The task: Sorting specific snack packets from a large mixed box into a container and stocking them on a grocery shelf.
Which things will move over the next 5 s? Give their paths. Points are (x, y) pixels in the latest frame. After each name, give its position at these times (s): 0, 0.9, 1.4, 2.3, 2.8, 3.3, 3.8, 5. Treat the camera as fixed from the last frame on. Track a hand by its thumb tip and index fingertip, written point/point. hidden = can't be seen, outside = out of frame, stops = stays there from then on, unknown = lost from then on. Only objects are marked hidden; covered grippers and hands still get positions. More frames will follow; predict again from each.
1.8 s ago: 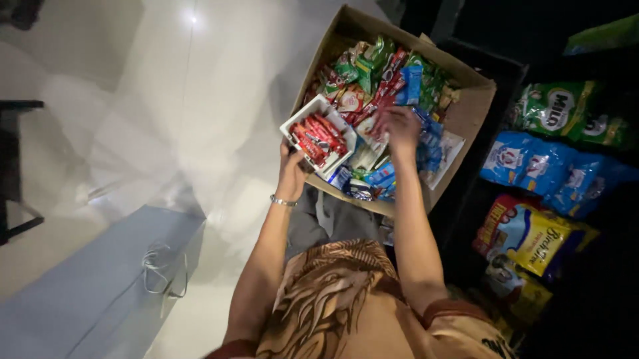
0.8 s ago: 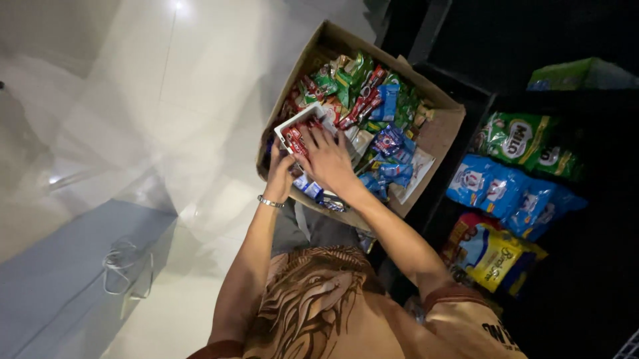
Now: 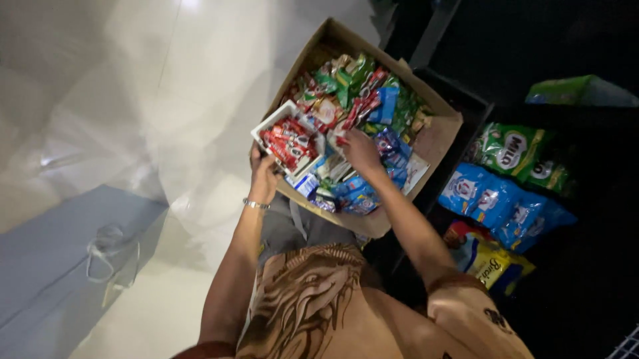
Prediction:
small white plastic basket: (289, 142) (286, 105) (263, 70) (237, 67) (221, 65) (250, 65) (283, 61) (261, 21)
red Nescafe coffee sachets: (341, 138) (303, 94) (235, 67) (210, 67) (204, 13) (252, 52) hidden hidden
bunch of red Nescafe sachets: (366, 100) (366, 100) (366, 100) (366, 100) (366, 100) (366, 100) (365, 62) outside
left hand: (272, 157)/(260, 136) (274, 126)/(261, 102) (248, 94)/(236, 75) (216, 87)/(210, 66) (198, 89)/(188, 62) (230, 87)/(222, 60) (258, 78)/(247, 54) (237, 45)/(213, 19)
right hand: (347, 148)/(346, 138) (308, 111)/(311, 82) (248, 83)/(251, 65) (222, 60)/(222, 45) (207, 32)/(211, 6) (254, 57)/(252, 45) (359, 68)/(381, 50) outside

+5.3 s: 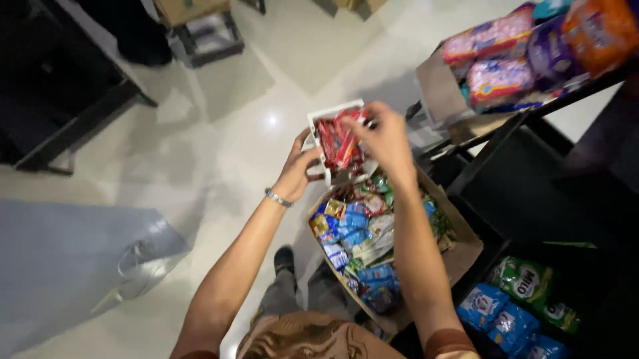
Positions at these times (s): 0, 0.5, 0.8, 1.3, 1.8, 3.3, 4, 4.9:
small white plastic basket: (342, 143) (338, 154) (340, 151) (344, 149) (339, 186) (305, 198) (314, 180) (303, 195)
bunch of red Nescafe sachets: (349, 135) (318, 145) (323, 147) (339, 141) hidden hidden hidden hidden
red Nescafe coffee sachet: hidden hidden hidden hidden hidden (368, 178) (324, 161) hidden
left hand: (319, 151)/(312, 130) (317, 155)/(315, 140) (319, 155)/(317, 138) (322, 157)/(320, 141) (319, 189)/(317, 173) (288, 203)/(279, 190) (300, 192)/(290, 173) (284, 205)/(278, 188)
right hand: (348, 116)/(362, 115) (322, 142)/(324, 130) (328, 139)/(335, 134) (337, 146)/(345, 144) (398, 190)/(396, 191) (365, 182)/(370, 181) (328, 172)/(333, 164) (370, 175)/(376, 166)

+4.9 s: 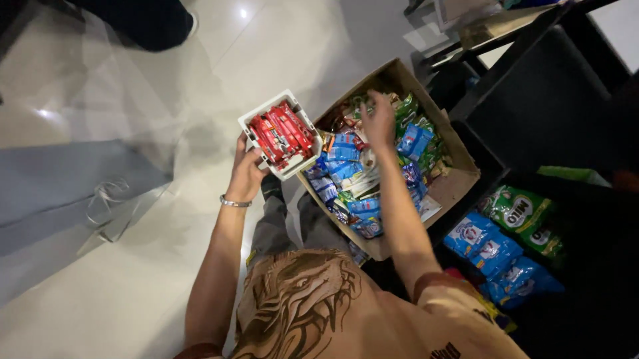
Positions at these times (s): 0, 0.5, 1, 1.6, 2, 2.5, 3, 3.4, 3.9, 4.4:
small white plastic basket: (281, 135) (280, 131) (283, 138) (286, 143) (284, 139) (293, 141) (297, 139) (308, 138) (311, 140) (316, 140)
red Nescafe coffee sachet: hidden hidden hidden hidden hidden hidden (350, 108) (313, 131) (318, 130) hidden
left hand: (258, 149)/(249, 126) (258, 151)/(253, 131) (263, 154)/(257, 136) (265, 152)/(260, 134) (264, 151)/(257, 133) (273, 152)/(267, 135) (277, 148)/(268, 129) (292, 151)/(283, 129) (295, 152)/(288, 130) (298, 151)/(292, 130)
right hand: (361, 104)/(369, 91) (328, 117)/(340, 105) (352, 114)/(349, 119) (373, 130)/(377, 130) (337, 109)/(341, 101) (332, 109)/(342, 107) (349, 115)/(359, 105) (311, 136)/(316, 128) (325, 132)/(328, 127) (372, 117)/(368, 125)

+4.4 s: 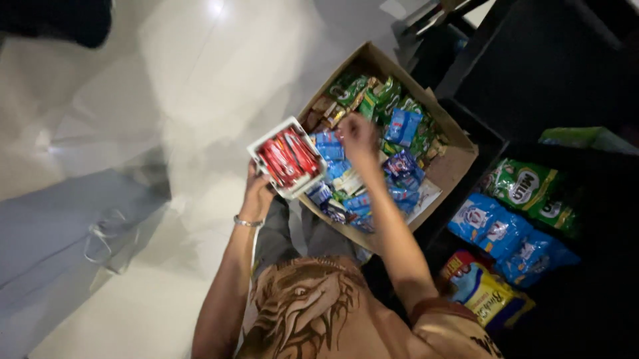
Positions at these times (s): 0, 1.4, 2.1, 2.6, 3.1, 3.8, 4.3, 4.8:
small white plastic basket: (287, 157) (277, 162) (263, 174) (269, 174) (267, 158) (150, 110) (119, 117) (140, 123)
red Nescafe coffee sachets: hidden hidden hidden hidden (322, 123) (106, 60) (69, 131) (108, 110)
left hand: (268, 173)/(261, 150) (258, 183)/(252, 160) (245, 199)/(235, 176) (250, 192)/(233, 169) (246, 175)/(235, 152) (140, 152)/(113, 118) (111, 154)/(73, 119) (115, 155)/(97, 121)
right hand: (342, 122)/(339, 130) (354, 158)/(355, 149) (348, 136)/(343, 127) (309, 123)/(309, 122) (322, 111)/(320, 114) (104, 95)/(104, 58) (64, 139)/(55, 116) (57, 90)/(33, 53)

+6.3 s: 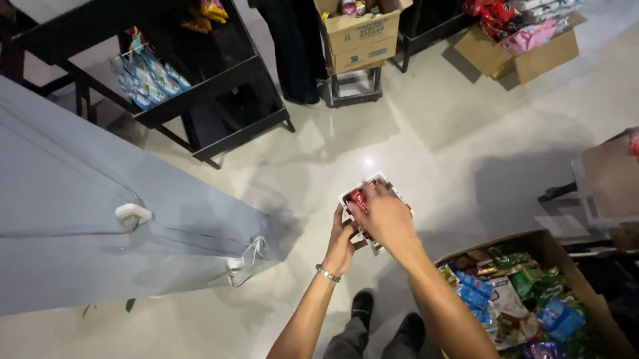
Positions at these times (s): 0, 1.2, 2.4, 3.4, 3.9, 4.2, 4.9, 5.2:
small white plastic basket: (371, 209) (416, 216) (437, 208) (422, 231) (427, 239) (420, 241) (390, 224) (280, 242)
red Nescafe coffee sachets: (357, 199) (409, 208) (426, 199) (412, 230) (417, 237) (410, 239) (379, 219) (269, 237)
left hand: (353, 224)/(342, 203) (391, 218)/(388, 195) (407, 210)/(402, 187) (400, 238)/(398, 218) (406, 244)/(406, 225) (402, 247)/(398, 232) (364, 233)/(360, 211) (247, 254)/(255, 229)
right hand: (354, 205)/(370, 187) (437, 189)/(447, 189) (468, 175)/(475, 171) (454, 277)/(452, 278) (440, 271)/(452, 266) (453, 316)/(477, 298) (440, 221)/(427, 206) (296, 238)/(299, 207)

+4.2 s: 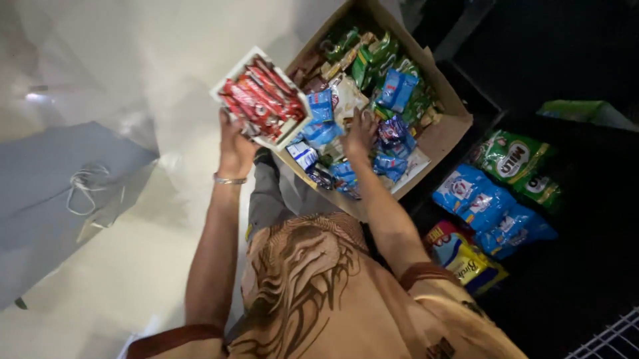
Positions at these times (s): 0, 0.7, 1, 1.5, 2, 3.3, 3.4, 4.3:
small white plastic basket: (261, 98) (195, 114) (48, 247) outside outside outside outside outside
red Nescafe coffee sachets: (247, 102) (177, 115) (26, 253) hidden hidden hidden hidden hidden
left hand: (239, 121)/(231, 97) (166, 150)/(150, 111) (15, 292)/(14, 237) outside outside outside outside (161, 334)/(172, 340)
right hand: (341, 136)/(357, 107) (241, 89)/(223, 60) (48, 246)/(12, 199) outside outside outside outside outside

